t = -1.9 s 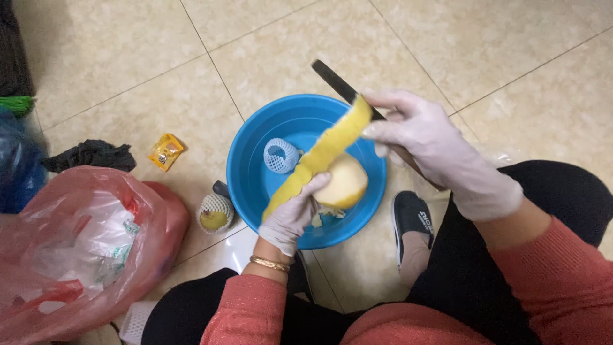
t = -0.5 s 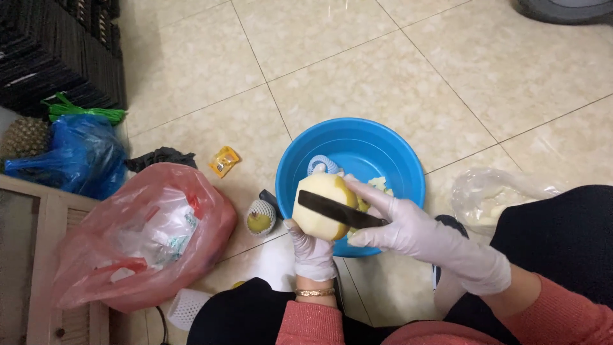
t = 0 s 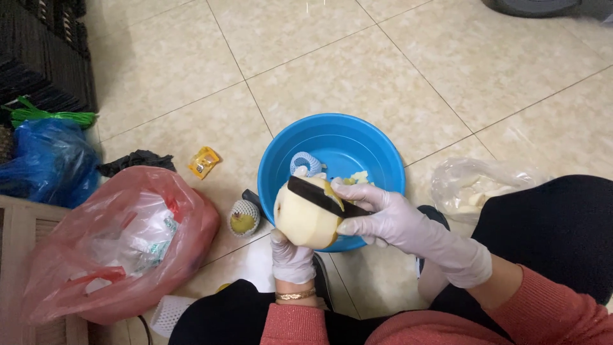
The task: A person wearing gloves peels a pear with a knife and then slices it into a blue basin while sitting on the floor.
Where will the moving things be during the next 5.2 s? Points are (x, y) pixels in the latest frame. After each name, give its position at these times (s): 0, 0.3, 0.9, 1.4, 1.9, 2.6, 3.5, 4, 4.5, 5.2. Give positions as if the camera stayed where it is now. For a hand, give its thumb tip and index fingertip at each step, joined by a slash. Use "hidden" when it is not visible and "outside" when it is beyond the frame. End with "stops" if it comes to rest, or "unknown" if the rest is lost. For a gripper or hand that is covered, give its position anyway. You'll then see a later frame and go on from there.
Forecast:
large pale yellow pear: (306, 213) (305, 221) (316, 218) (314, 204) (308, 204) (303, 213) (288, 225) (295, 207) (285, 214) (288, 218)
dark-bladed knife with wooden handle: (345, 209) (343, 216) (349, 206) (353, 218) (347, 219) (340, 210) (327, 217) (329, 216) (328, 217) (334, 229)
left hand: (298, 257)/(310, 233) (285, 233)/(299, 210) (279, 227)/(296, 206) (311, 224)/(300, 182) (308, 228)/(289, 185) (303, 240)/(280, 193) (292, 236)/(292, 193) (281, 229)/(288, 197) (280, 244)/(278, 195) (281, 245)/(286, 207)
right hand: (343, 231)/(337, 188) (343, 235)/(335, 192) (353, 229)/(346, 189) (341, 240)/(333, 178) (339, 242)/(326, 181) (333, 233)/(327, 181) (325, 233)/(316, 192) (321, 241)/(310, 196) (322, 244)/(311, 183) (330, 256)/(312, 187)

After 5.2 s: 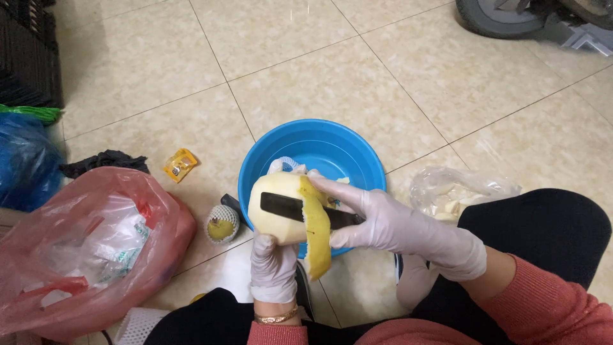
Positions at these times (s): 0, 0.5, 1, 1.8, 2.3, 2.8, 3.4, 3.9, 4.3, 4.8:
large pale yellow pear: (282, 208) (280, 214) (280, 217) (274, 228) (299, 202) (297, 209) (296, 198) (296, 202) (288, 206) (295, 198)
dark-bladed knife with wooden handle: (333, 218) (334, 218) (332, 208) (325, 212) (339, 211) (339, 198) (333, 208) (334, 197) (330, 201) (327, 204)
left hand: (276, 234)/(280, 197) (268, 236)/(278, 201) (258, 230)/(274, 200) (247, 212)/(270, 187) (274, 230)/(289, 198) (280, 237)/(285, 199) (271, 220)/(278, 177) (278, 221)/(278, 190) (275, 231)/(266, 188) (273, 222)/(279, 188)
right hand: (330, 243)/(312, 176) (335, 247)/(312, 193) (326, 234)/(313, 183) (327, 233)/(316, 187) (332, 238)/(326, 165) (337, 220)/(323, 186) (327, 238)/(312, 167) (333, 223)/(319, 176) (331, 224)/(317, 173) (328, 227)/(312, 180)

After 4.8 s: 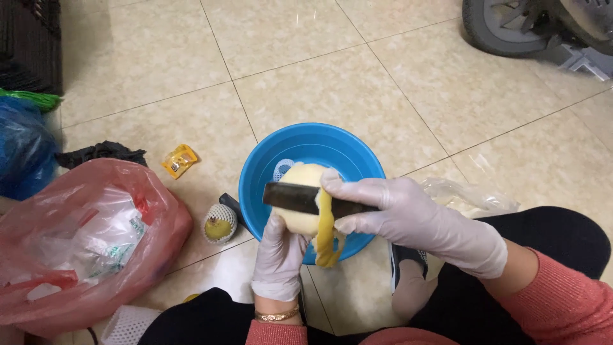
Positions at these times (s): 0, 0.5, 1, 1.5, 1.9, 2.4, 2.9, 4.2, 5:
left hand: (282, 221)/(289, 187) (291, 221)/(286, 173) (298, 231)/(285, 176) (299, 244)/(281, 178) (295, 227)/(300, 184) (298, 223)/(290, 177) (305, 231)/(279, 173) (304, 235)/(268, 172) (292, 239)/(290, 189)
right hand: (339, 230)/(326, 181) (342, 229)/(331, 175) (344, 215)/(334, 176) (344, 215)/(331, 177) (342, 239)/(325, 190) (350, 238)/(330, 187) (343, 224)/(331, 177) (337, 219)/(328, 180) (343, 234)/(326, 190)

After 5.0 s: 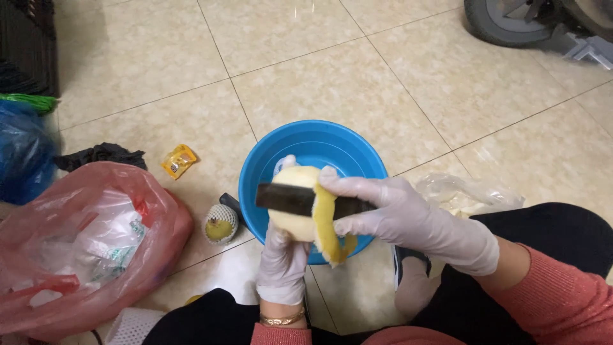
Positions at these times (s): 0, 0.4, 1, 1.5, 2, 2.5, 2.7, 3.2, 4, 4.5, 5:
large pale yellow pear: (299, 202) (295, 206) (297, 207) (269, 197) (260, 187) (287, 155) (303, 157) (318, 159) (306, 169) (288, 182) (288, 183)
dark-bladed knife with wooden handle: (340, 206) (344, 211) (343, 198) (351, 158) (353, 173) (346, 170) (345, 180) (349, 182) (355, 165) (355, 160) (352, 150)
left hand: (292, 240)/(290, 188) (289, 239)/(284, 190) (290, 232)/(280, 187) (247, 219)/(248, 183) (221, 213)/(229, 178) (249, 168)/(282, 140) (264, 165)/(296, 141) (282, 161)/(318, 145) (289, 182)/(293, 155) (269, 200)/(276, 170) (261, 200)/(275, 171)
right hand: (345, 234)/(326, 190) (343, 238)/(323, 181) (342, 214)/(326, 180) (344, 172)/(336, 138) (364, 185)/(351, 151) (358, 199)/(337, 133) (347, 208)/(333, 134) (347, 204)/(343, 131) (352, 190)/(336, 140) (358, 188)/(332, 131) (371, 160)/(331, 138)

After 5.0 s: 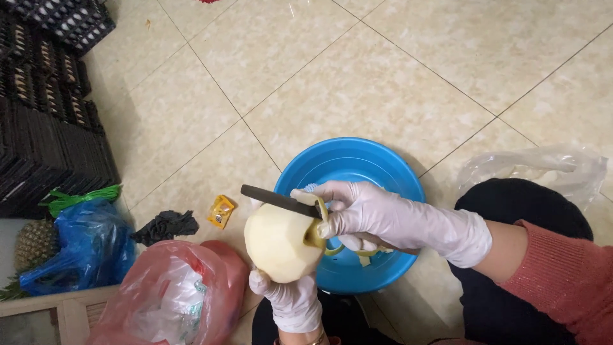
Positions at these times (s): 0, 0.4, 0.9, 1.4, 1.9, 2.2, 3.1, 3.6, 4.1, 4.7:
large pale yellow pear: (284, 241) (279, 224) (286, 225) (292, 233) (277, 229) (280, 231) (280, 250) (278, 253) (283, 258) (273, 249)
dark-bladed knife with wooden handle: (314, 212) (325, 215) (321, 237) (316, 201) (320, 222) (319, 238) (319, 242) (318, 236) (318, 238) (375, 221)
left hand: (258, 272)/(270, 231) (244, 239)/(273, 201) (251, 239)/(273, 203) (264, 254)/(276, 217) (243, 247)/(268, 209) (247, 252)/(271, 217) (242, 271)/(268, 228) (235, 284)/(275, 223) (237, 267)/(279, 196) (272, 272)/(230, 223)
right hand: (325, 229)/(298, 198) (326, 236)/(313, 172) (323, 263)/(302, 188) (319, 222)/(305, 196) (329, 252)/(304, 188) (323, 263)/(297, 193) (332, 275)/(296, 214) (328, 266)/(304, 214) (336, 259)/(304, 223) (363, 211)/(353, 217)

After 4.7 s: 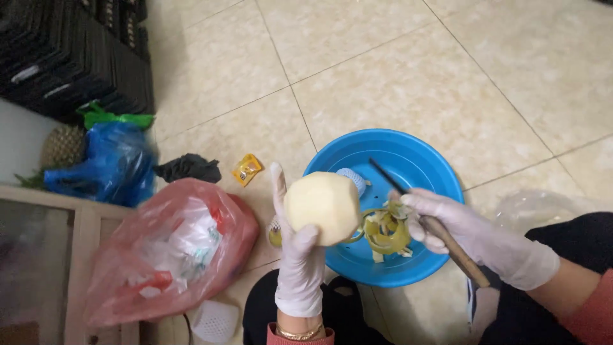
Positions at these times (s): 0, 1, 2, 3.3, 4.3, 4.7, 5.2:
large pale yellow pear: (322, 208) (368, 207) (314, 210) (310, 214) (317, 231) (317, 220) (315, 227)
dark-bladed knife with wooden handle: (420, 212) (417, 179) (350, 248) (333, 260) (356, 257) (352, 241) (357, 238)
left hand: (322, 230)/(279, 169) (376, 253)/(335, 166) (279, 225)/(299, 183) (288, 232)/(296, 186) (314, 268)/(296, 188) (314, 251)/(300, 186) (322, 269)/(282, 180)
right hand: (410, 198)/(395, 201) (415, 181)/(412, 146) (347, 292)/(346, 189) (318, 298)/(324, 194) (346, 286)/(344, 208) (344, 268)/(342, 202) (350, 258)/(339, 195)

